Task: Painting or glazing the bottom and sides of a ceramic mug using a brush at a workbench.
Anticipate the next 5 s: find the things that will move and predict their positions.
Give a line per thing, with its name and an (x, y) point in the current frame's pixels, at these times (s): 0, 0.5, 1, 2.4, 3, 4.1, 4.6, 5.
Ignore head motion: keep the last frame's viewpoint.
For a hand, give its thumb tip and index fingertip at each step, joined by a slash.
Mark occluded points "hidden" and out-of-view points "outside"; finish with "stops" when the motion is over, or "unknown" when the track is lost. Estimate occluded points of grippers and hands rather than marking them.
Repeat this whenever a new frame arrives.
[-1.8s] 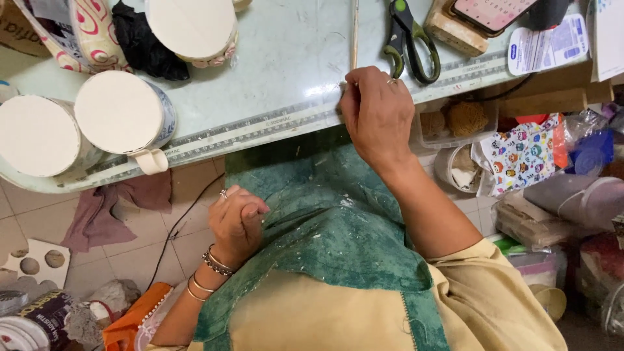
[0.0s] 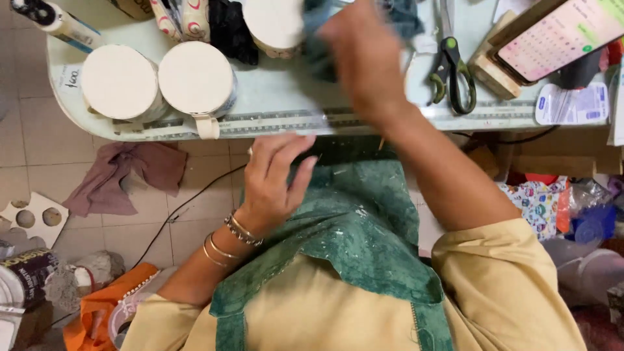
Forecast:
blue cloth rag: (327, 37) (340, 47) (344, 32) stops
crumpled white tissue: hidden hidden (459, 61) (293, 120) (290, 119) (291, 121) (295, 124) (297, 122)
left hand: (304, 158)/(309, 145) (341, 100)/(349, 72) (352, 74)/(351, 37) (286, 111)/(286, 107) (283, 116)/(287, 104) (284, 118)/(288, 105) (288, 122)/(291, 112) (288, 121)/(297, 106)

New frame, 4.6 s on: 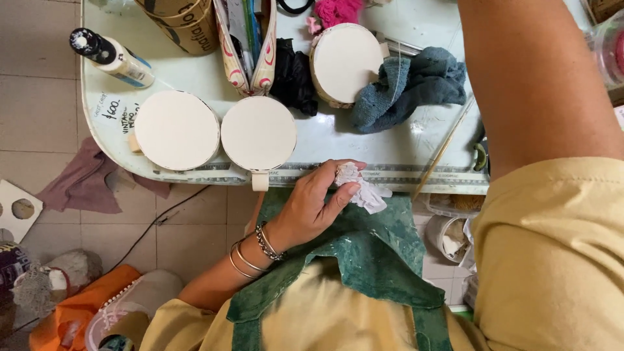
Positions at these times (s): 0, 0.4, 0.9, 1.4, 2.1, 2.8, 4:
wooden-handled paintbrush: (444, 146) (444, 146) (451, 158) (526, 224) (434, 284) (422, 264) (445, 289)
crumpled white tissue: (361, 189) (368, 191) (415, 215) (432, 250) (437, 248) (412, 246) (417, 240)
left hand: (355, 188)/(356, 175) (360, 190)/(366, 172) (402, 208)/(385, 190) (420, 256)/(405, 219) (424, 254)/(420, 233) (415, 246)/(407, 233) (424, 256)/(428, 235)

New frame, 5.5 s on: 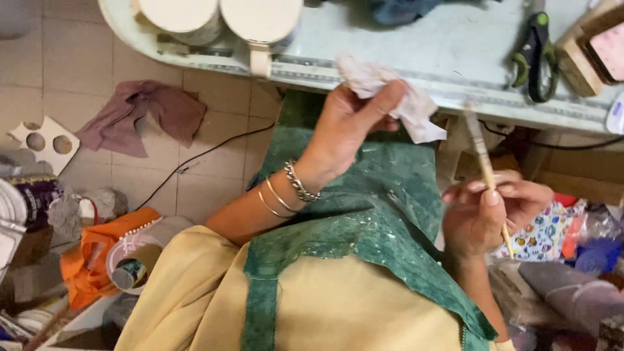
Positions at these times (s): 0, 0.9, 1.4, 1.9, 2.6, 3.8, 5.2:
wooden-handled paintbrush: (488, 175) (537, 47) (543, 54) (543, 54) hidden hidden hidden
crumpled white tissue: (392, 96) (417, 63) (446, 65) stops
smartphone in gold case: (609, 51) (609, 51) (609, 51) (565, 76) (476, 128) (486, 133) (498, 151)
left hand: (392, 92)/(398, 88) (415, 74)/(397, 70) (440, 80)/(442, 40) (433, 119)/(429, 90) (417, 142)/(440, 109) (435, 203)/(461, 138) (436, 185)/(467, 149)
right hand: (492, 186)/(505, 185) (434, 128)/(499, 45) (612, 52)/outside unknown

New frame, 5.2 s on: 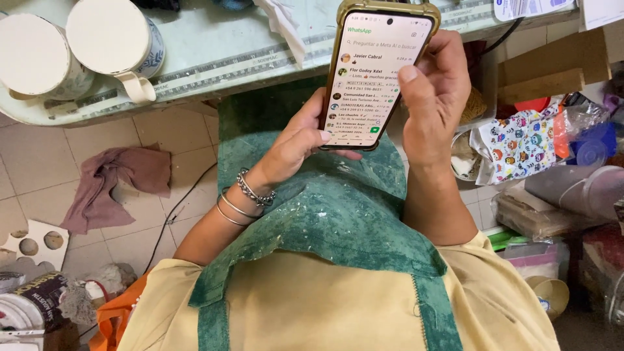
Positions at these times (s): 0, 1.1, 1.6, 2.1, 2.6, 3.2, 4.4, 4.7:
smartphone in gold case: (372, 78) (377, 78) (375, 80) (362, 68) (347, 60) (345, 60) (372, 79) (335, 65)
left hand: (330, 134)/(350, 89) (346, 153)/(354, 97) (339, 149)/(350, 95) (324, 129)/(341, 86) (308, 122)/(322, 74) (307, 121)/(323, 75) (321, 121)/(349, 98) (292, 118)/(317, 73)
right hand: (412, 68)/(410, 46) (422, 70)/(411, 44) (419, 73)/(415, 44) (375, 101)/(413, 21) (336, 126)/(386, 23) (331, 126)/(385, 21) (420, 77)/(421, 52) (372, 113)/(366, 46)

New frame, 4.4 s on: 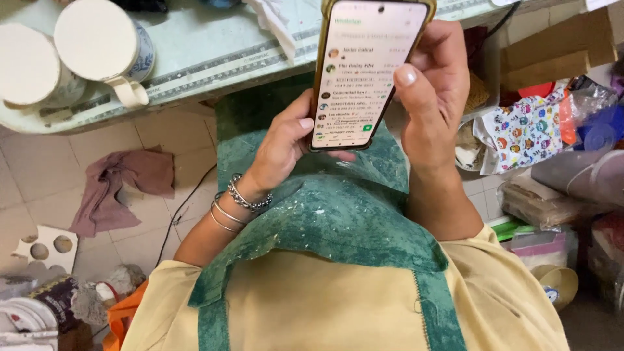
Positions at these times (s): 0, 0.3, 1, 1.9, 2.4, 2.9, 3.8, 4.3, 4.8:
smartphone in gold case: (363, 73) (324, 60) (321, 62) (323, 62) (325, 52) (335, 56) (370, 79) (329, 54) (327, 58)
left hand: (314, 118)/(342, 93) (283, 117)/(308, 70) (288, 132)/(303, 74) (292, 128)/(306, 79) (293, 127)/(307, 76) (301, 131)/(313, 77) (312, 126)/(344, 96) (280, 111)/(309, 77) (279, 116)/(308, 77)
right hand: (410, 70)/(411, 43) (363, 109)/(355, 40) (336, 124)/(354, 38) (337, 120)/(354, 43) (334, 128)/(353, 41) (354, 114)/(362, 53) (394, 69)/(365, 62) (363, 103)/(352, 44) (361, 95)/(354, 39)

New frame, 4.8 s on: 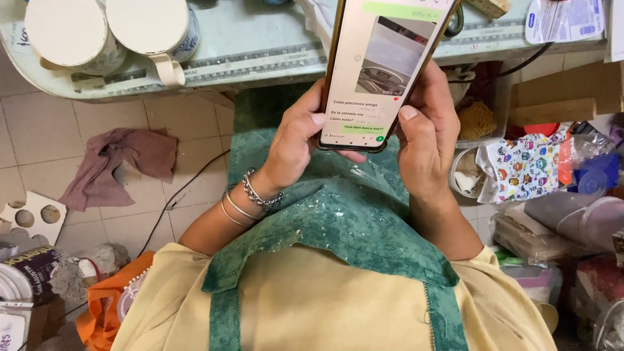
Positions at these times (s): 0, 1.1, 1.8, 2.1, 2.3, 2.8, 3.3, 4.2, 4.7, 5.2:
left hand: (322, 115)/(352, 82) (345, 145)/(356, 83) (354, 143)/(353, 78) (349, 143)/(348, 78) (348, 141)/(342, 76) (346, 131)/(346, 80) (329, 127)/(350, 80) (329, 133)/(351, 82) (334, 135)/(352, 85) (342, 144)/(353, 84)
right hand: (409, 106)/(410, 52) (414, 107)/(416, 50) (409, 111)/(413, 53) (388, 130)/(413, 50) (381, 133)/(413, 55) (382, 120)/(407, 50) (374, 137)/(418, 49) (389, 137)/(419, 53) (383, 132)/(417, 52) (381, 138)/(419, 50)

